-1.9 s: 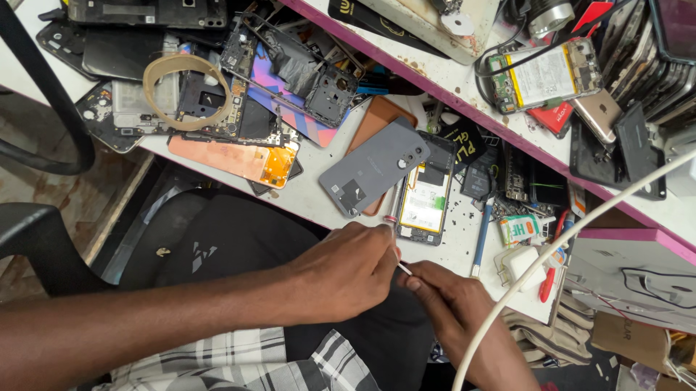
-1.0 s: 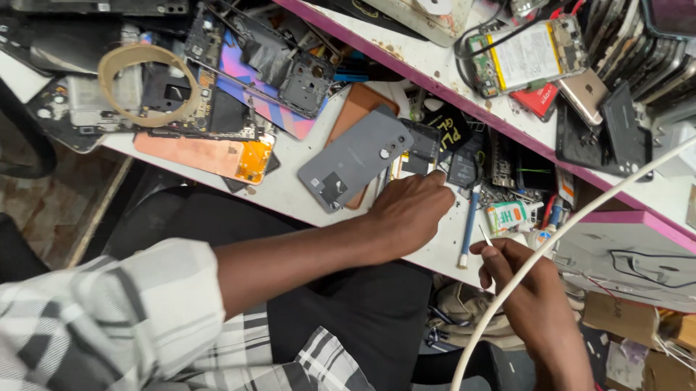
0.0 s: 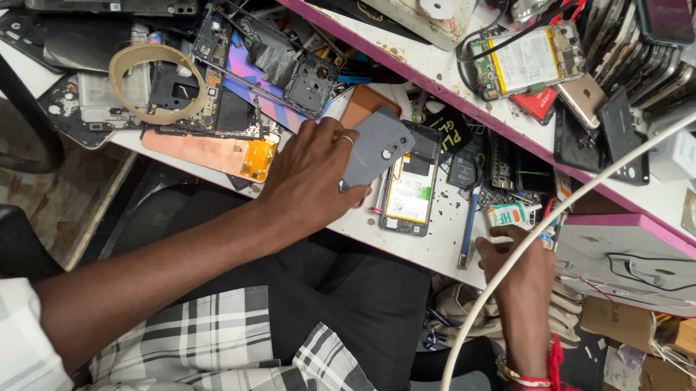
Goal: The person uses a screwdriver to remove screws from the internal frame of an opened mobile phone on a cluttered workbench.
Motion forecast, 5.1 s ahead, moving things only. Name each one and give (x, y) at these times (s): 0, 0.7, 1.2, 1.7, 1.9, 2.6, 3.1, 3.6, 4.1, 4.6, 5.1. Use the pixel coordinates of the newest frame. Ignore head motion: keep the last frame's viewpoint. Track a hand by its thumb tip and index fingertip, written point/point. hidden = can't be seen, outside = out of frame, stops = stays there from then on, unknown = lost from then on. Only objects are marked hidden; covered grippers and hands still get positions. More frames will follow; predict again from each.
opened phone with exposed battery: (411, 180) (411, 180) (411, 180) (398, 176) (397, 175) (403, 192) (261, 175) (240, 152) stops
gray phone back cover: (361, 157) (345, 146) (294, 117) (278, 106) stops
silver screwdriver with pink cap: (381, 192) (381, 192) (381, 192) (381, 192) (381, 192) (381, 192) (377, 191) (372, 189) (426, 172) (417, 183) (418, 176)
thin metal pry tool: (478, 248) (465, 259) (465, 259) hidden hidden hidden hidden hidden hidden hidden hidden
left hand: (357, 195)/(345, 141) (340, 184)/(331, 117) (311, 165)/(283, 111) (353, 236)/(351, 232) (362, 259)/(357, 250) (370, 220)/(374, 222) (273, 82)/(352, 135) (264, 77)/(333, 127) (262, 78)/(332, 125) (261, 82)/(335, 136) (262, 88)/(334, 142)
right hand: (481, 242)/(493, 233) (486, 221)/(500, 221) (476, 219)/(484, 222) (395, 216)/(433, 226) (397, 215)/(435, 223) (438, 237)/(437, 218) (364, 241)/(356, 244) (372, 213)/(375, 202) (431, 185)/(443, 176) (427, 182)/(431, 174) (414, 178)/(425, 175)

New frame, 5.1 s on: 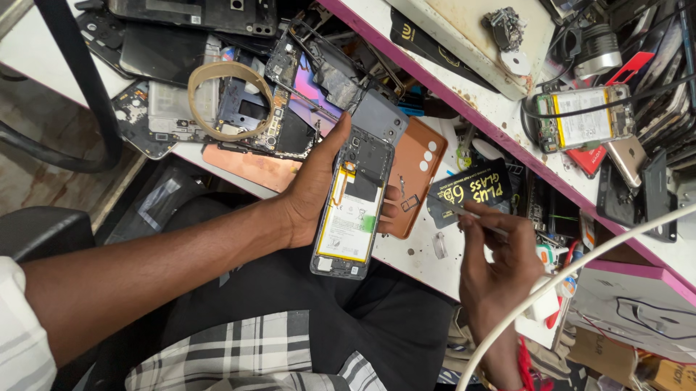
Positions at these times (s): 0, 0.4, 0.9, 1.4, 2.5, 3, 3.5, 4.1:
opened phone with exposed battery: (352, 202) (352, 205) (352, 211) (365, 241) (369, 259) (367, 260) (366, 262) (367, 270)
silver screwdriver with pink cap: (476, 222) (457, 209) (458, 202) (481, 221) (466, 216) (477, 227) (470, 237) (460, 239)
left hand: (338, 112)/(394, 173) (340, 115)/(393, 181) (342, 123)/(393, 180) (382, 161)/(419, 208) (391, 175)/(425, 234) (390, 177)/(421, 236) (386, 178)/(429, 217) (399, 195)/(436, 226)
right hand: (469, 221)/(481, 221) (451, 211)/(455, 212) (454, 208)/(460, 207) (488, 223)/(502, 216) (474, 218)/(482, 212) (477, 222)/(495, 226) (466, 232)/(486, 239) (458, 237)/(480, 245)

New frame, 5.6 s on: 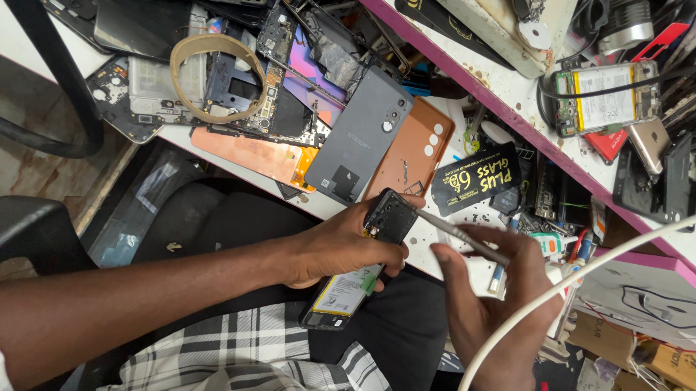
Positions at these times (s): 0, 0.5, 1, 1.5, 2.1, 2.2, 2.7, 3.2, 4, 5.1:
opened phone with exposed battery: (359, 261) (357, 264) (355, 264) (349, 265) (352, 271) (352, 272) (361, 248) (367, 249) (365, 249) (361, 251)
silver screwdriver with pink cap: (462, 236) (464, 242) (460, 234) (477, 219) (446, 186) (447, 185) (497, 214) (477, 215) (475, 215) (478, 240)
left hand: (402, 262)/(420, 207) (403, 269)/(425, 218) (404, 264)/(409, 249) (400, 261)/(399, 246) (401, 269)/(415, 228) (403, 271)/(417, 228) (398, 229)/(406, 220) (406, 231)/(418, 223) (407, 204)/(421, 220) (405, 206)/(415, 225)
right hand: (450, 242)/(480, 244) (452, 241)/(474, 232) (448, 238)/(475, 231) (461, 212)/(476, 213) (447, 189)/(447, 185) (448, 188)/(448, 183) (498, 214)/(511, 205) (482, 217)/(494, 206) (481, 214)/(492, 204) (474, 235)/(501, 236)

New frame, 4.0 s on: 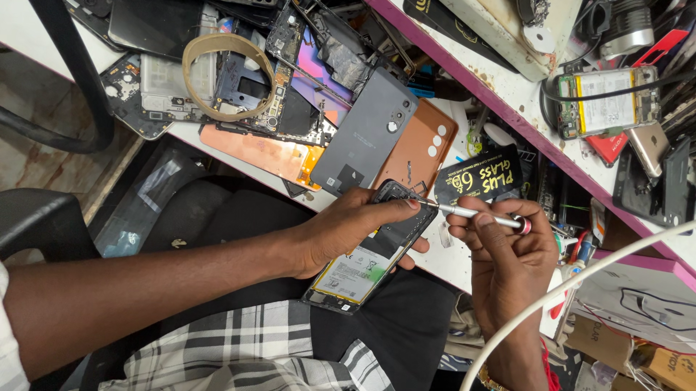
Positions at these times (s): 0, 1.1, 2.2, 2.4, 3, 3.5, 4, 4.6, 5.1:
opened phone with exposed battery: (369, 248) (365, 250) (353, 249) (355, 251) (351, 253) (347, 253) (350, 251) (366, 249) (367, 250)
silver screwdriver with pink cap: (478, 215) (482, 240) (462, 238) (465, 233) (492, 237) (446, 205) (477, 212) (476, 220) (470, 220)
left hand: (412, 203)/(425, 219) (409, 206)/(419, 224) (404, 210)/(402, 231) (403, 213)/(401, 230) (399, 209)/(403, 226) (395, 204)/(395, 223) (393, 201)/(395, 219) (401, 224)/(409, 221) (406, 228)/(410, 223)
right hand: (484, 215)/(496, 205) (478, 235)/(505, 237) (449, 228)/(473, 224) (448, 241)/(481, 233) (469, 220)/(494, 223) (443, 203)/(448, 200) (475, 205)/(484, 202) (487, 215)/(490, 207) (483, 214)/(483, 208)

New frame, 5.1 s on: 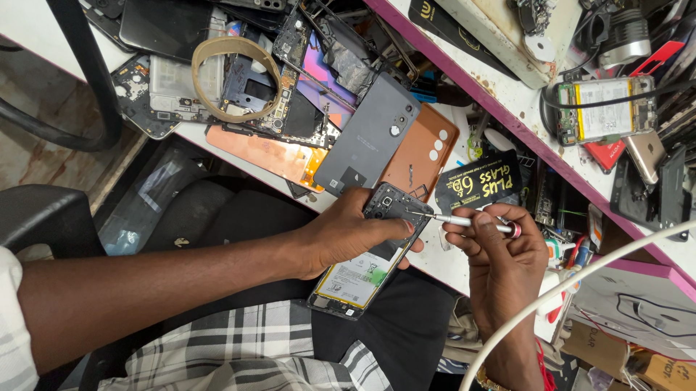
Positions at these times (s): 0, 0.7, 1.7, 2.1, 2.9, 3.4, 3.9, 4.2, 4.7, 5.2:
opened phone with exposed battery: (370, 251) (368, 252) (365, 253) (362, 251) (357, 253) (355, 254) (353, 245) (352, 245) (354, 246) (363, 242)
silver screwdriver with pink cap: (472, 223) (475, 225) (480, 242) (462, 253) (458, 240) (462, 243) (478, 222) (465, 215) (469, 216) (488, 230)
left hand: (409, 229)/(412, 224) (412, 217)/(419, 220) (410, 218)/(415, 219) (403, 225)/(410, 223) (401, 227)/(405, 227) (400, 229)/(407, 227) (390, 215)/(395, 215) (389, 217)/(392, 215) (390, 217)/(391, 212) (402, 222)/(405, 215)
right hand: (485, 216)/(485, 211) (483, 218)/(485, 215) (475, 235)/(491, 234) (445, 245)/(465, 243) (439, 241)/(472, 235) (442, 235)/(467, 231) (464, 217)/(485, 217) (450, 209)/(464, 207) (455, 210)/(469, 206) (485, 221)/(501, 222)

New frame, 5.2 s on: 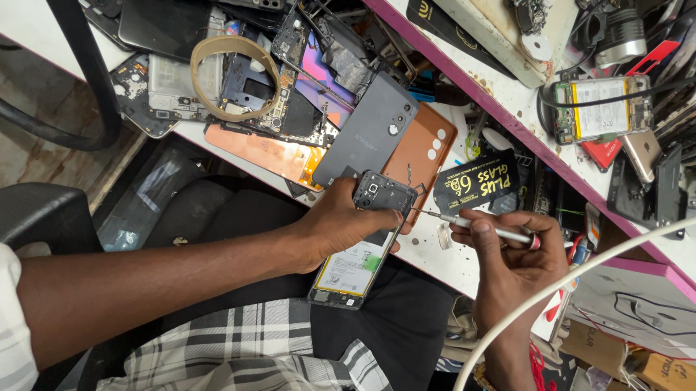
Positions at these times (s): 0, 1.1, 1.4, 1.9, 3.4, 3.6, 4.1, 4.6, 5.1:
silver screwdriver with pink cap: (486, 228) (488, 225) (489, 225) (491, 225) (491, 228) (470, 233) (462, 226) (460, 233) (463, 221)
left hand: (400, 220)/(404, 213) (405, 226)/(405, 217) (406, 225)/(406, 217) (404, 224)/(406, 216) (405, 226)/(404, 218) (405, 225)/(395, 205) (400, 223)/(392, 215) (398, 220)/(391, 216) (397, 216)/(391, 204)
right hand: (483, 219)/(500, 220) (487, 215)/(503, 213) (488, 214)/(504, 211) (490, 215)/(505, 212) (486, 217)/(505, 216) (459, 228)/(479, 230) (445, 233)/(474, 223) (448, 221)/(463, 220) (445, 214)/(476, 217)

